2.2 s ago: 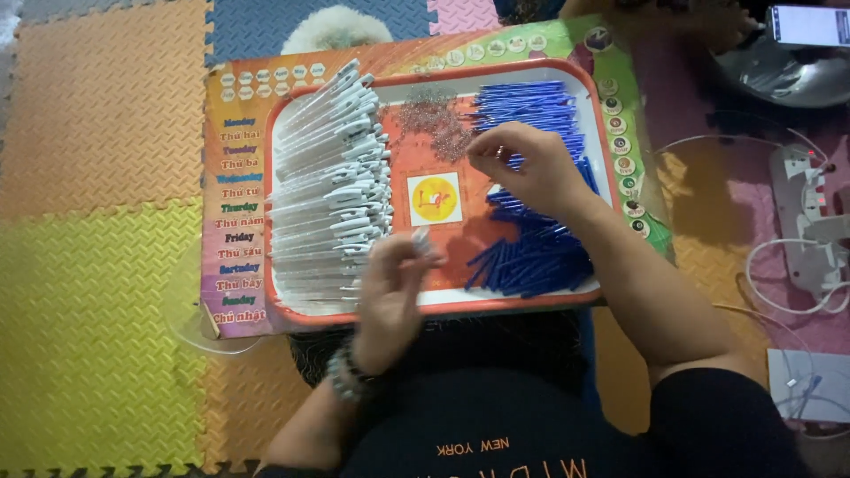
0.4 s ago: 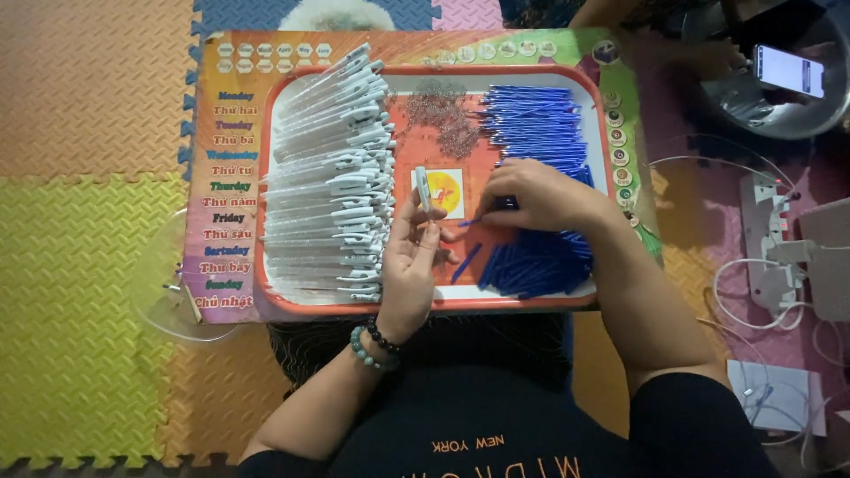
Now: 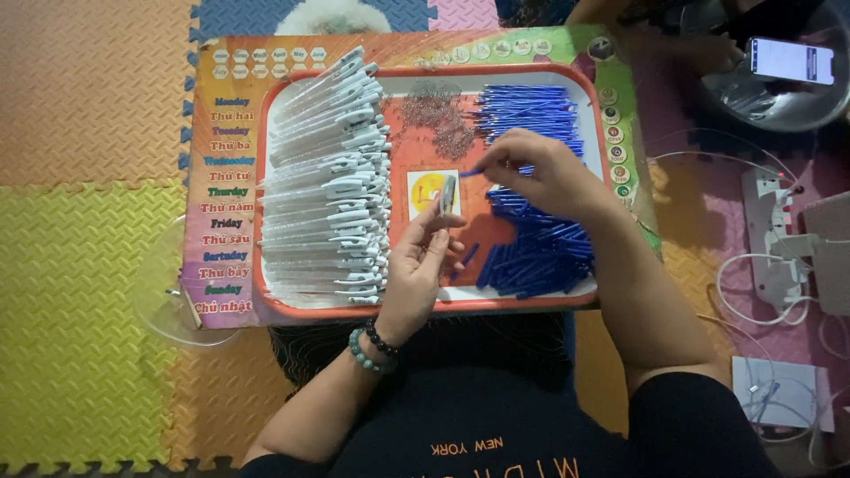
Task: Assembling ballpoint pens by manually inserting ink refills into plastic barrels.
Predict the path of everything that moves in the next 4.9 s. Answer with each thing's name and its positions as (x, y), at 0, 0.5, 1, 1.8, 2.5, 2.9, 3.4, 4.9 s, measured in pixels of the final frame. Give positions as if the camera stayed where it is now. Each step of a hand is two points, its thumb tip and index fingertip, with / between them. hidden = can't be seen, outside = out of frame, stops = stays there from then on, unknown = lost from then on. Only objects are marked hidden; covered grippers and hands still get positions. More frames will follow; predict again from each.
white and clear pen barrel: (446, 199) (439, 199) (463, 207) (474, 214) (464, 212) (447, 205) (461, 210) (477, 214)
short blue plastic pen tube: (471, 173) (488, 211) (488, 211) (488, 211) (488, 211) (483, 196) (478, 180) (494, 179)
left hand: (441, 232)/(440, 194) (439, 233)/(433, 194) (457, 244)/(455, 203) (464, 254)/(468, 213) (453, 244)/(455, 205) (442, 235)/(446, 203) (452, 241)/(457, 208) (465, 246)/(468, 209)
right hand: (486, 175)/(480, 170) (499, 165)/(503, 160) (507, 143)/(509, 141) (497, 172)/(500, 181) (527, 155)/(488, 119) (478, 208)/(472, 217) (487, 173)/(481, 172) (502, 164)/(503, 143)

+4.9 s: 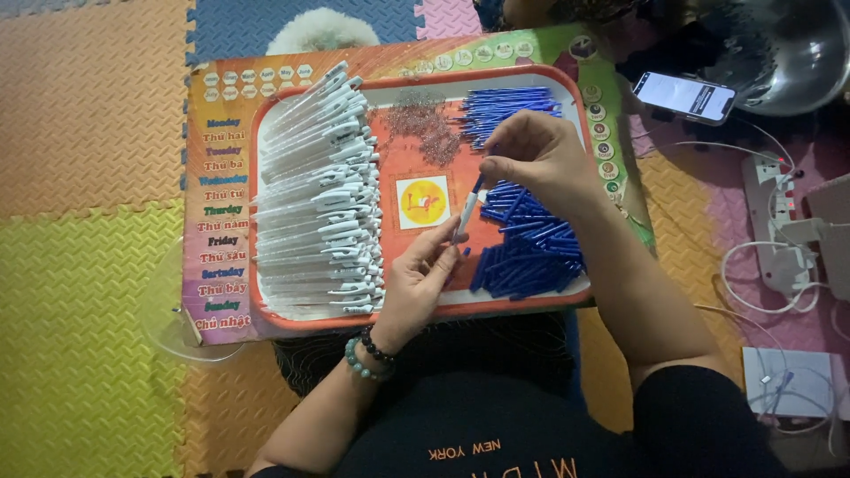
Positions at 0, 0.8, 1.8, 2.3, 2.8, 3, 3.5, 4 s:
white and clear pen barrel: (465, 216) (462, 211) (462, 212) (465, 210) (460, 209) (459, 212) (461, 213) (222, 219)
left hand: (454, 248)/(456, 212) (449, 244)/(455, 215) (450, 244)/(456, 220) (453, 246)/(455, 221) (449, 244)/(451, 219) (450, 245)/(451, 221) (449, 246)/(453, 223) (266, 249)/(249, 234)
right hand: (487, 165)/(487, 145) (487, 164)/(479, 146) (491, 155)/(483, 134) (484, 163)/(486, 149) (475, 172)/(469, 174) (475, 179)/(473, 183) (477, 182)/(470, 185) (469, 158)/(472, 154)

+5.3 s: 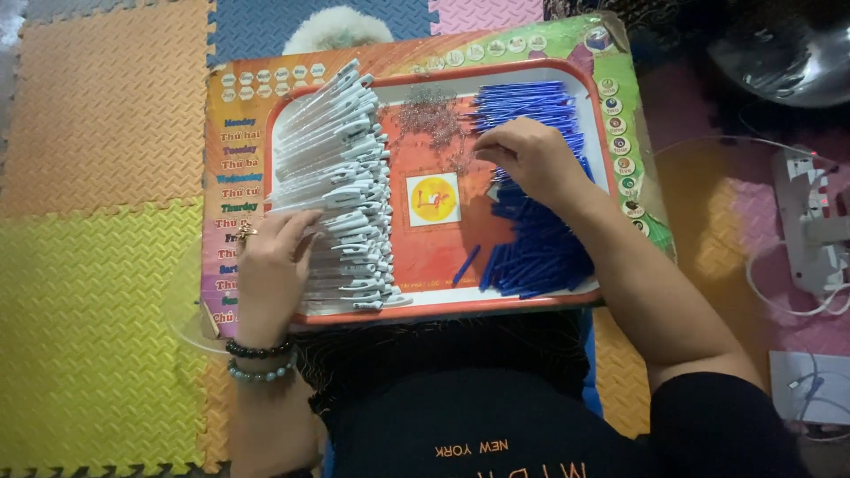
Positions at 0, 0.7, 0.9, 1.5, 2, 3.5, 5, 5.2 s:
white and clear pen barrel: hidden (462, 205) (462, 207) (467, 211) (460, 206) (434, 212) (466, 214) (465, 215)
left hand: (320, 235)/(325, 213) (454, 241)/(455, 210) (454, 240)/(455, 210) (458, 243)/(461, 210) (451, 241)/(454, 211) (450, 234)/(453, 238) (452, 246)/(461, 227) (454, 246)/(462, 225)
right hand: (479, 151)/(478, 145) (492, 137)/(489, 136) (500, 130)/(494, 133) (475, 160)/(479, 162) (479, 178)/(464, 173) (458, 225)/(457, 212) (485, 184)/(483, 171) (483, 189)/(481, 178)

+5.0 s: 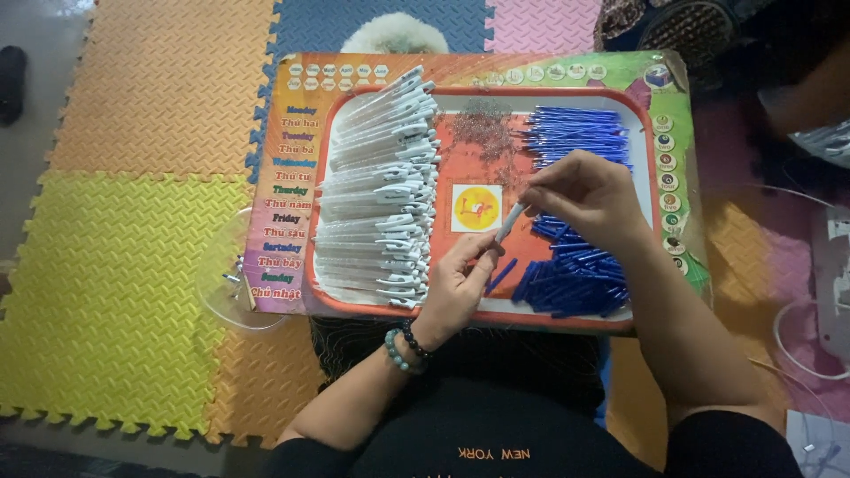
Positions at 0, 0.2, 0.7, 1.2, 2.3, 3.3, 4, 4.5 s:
white and clear pen barrel: (509, 223) (508, 224) (492, 220) (472, 212) (507, 219) (497, 218) (484, 213) (493, 216)
short blue plastic pen tube: (501, 276) (501, 276) (501, 276) (501, 276) (501, 276) (501, 276) (516, 188) (524, 186)
left hand: (491, 253)/(502, 235) (493, 253)/(503, 233) (483, 249)/(493, 225) (473, 242)/(479, 211) (494, 256)/(501, 222) (484, 249)/(495, 222) (477, 242)/(483, 218) (481, 246)/(488, 219)
right hand: (534, 196)/(534, 184) (531, 200)/(530, 189) (522, 201)/(515, 189) (515, 267)/(511, 256) (539, 172)/(537, 175) (524, 221)/(523, 218) (535, 192)/(532, 180) (548, 179)/(537, 173)

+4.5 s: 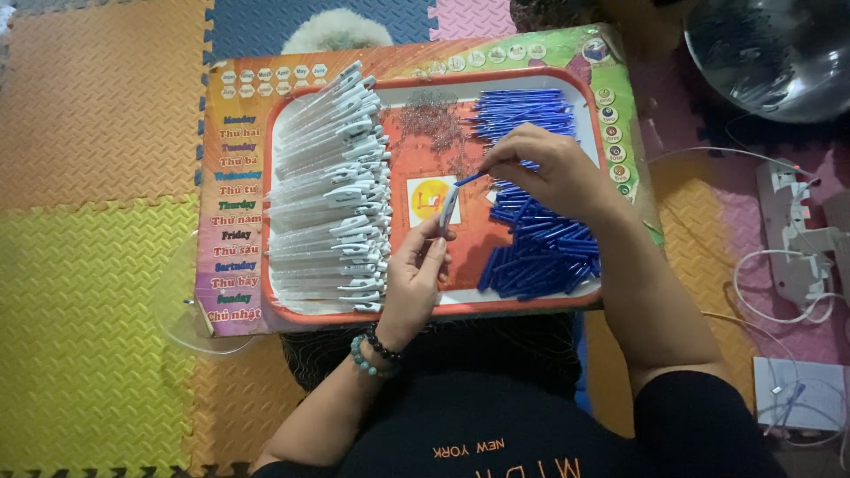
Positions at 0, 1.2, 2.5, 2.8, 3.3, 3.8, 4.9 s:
white and clear pen barrel: (446, 210) (462, 215) (467, 218) (474, 226) (473, 229) (467, 223) (463, 213)
short blue plastic pen tube: (471, 177) (481, 174) (486, 180) (484, 193) (472, 206) (466, 198) (472, 188)
left hand: (438, 241)/(442, 213) (449, 246)/(454, 214) (455, 250)/(462, 221) (466, 255)/(473, 233) (474, 259)/(484, 237) (468, 255)/(475, 235) (453, 245)/(456, 223)
right hand: (495, 167)/(483, 162) (497, 161)/(485, 149) (498, 165)/(489, 152) (492, 184)/(484, 171) (473, 192)/(465, 178) (471, 192)/(457, 180) (482, 179)/(470, 183)

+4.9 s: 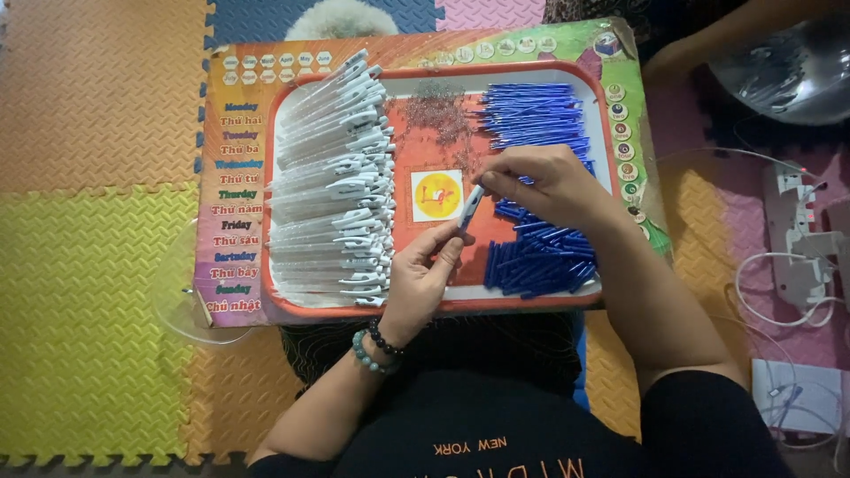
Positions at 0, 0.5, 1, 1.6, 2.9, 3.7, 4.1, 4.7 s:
white and clear pen barrel: (469, 208) (455, 213) (124, 243) hidden hidden hidden hidden hidden
short blue plastic pen tube: (479, 183) (461, 185) (114, 216) hidden hidden hidden hidden hidden
left hand: (457, 241)/(462, 219) (451, 247)/(457, 225) (139, 273)/(125, 257) (303, 235)/(315, 213) (456, 243)/(468, 222) (455, 240)/(465, 221) (457, 245)/(466, 221) (460, 246)/(467, 222)
right hand: (490, 174)/(476, 179) (498, 156)/(489, 144) (484, 188)/(484, 180) (486, 165)/(480, 160) (489, 183)/(481, 182) (540, 132)/(546, 130) (514, 139)/(517, 140) (507, 152)/(511, 159)

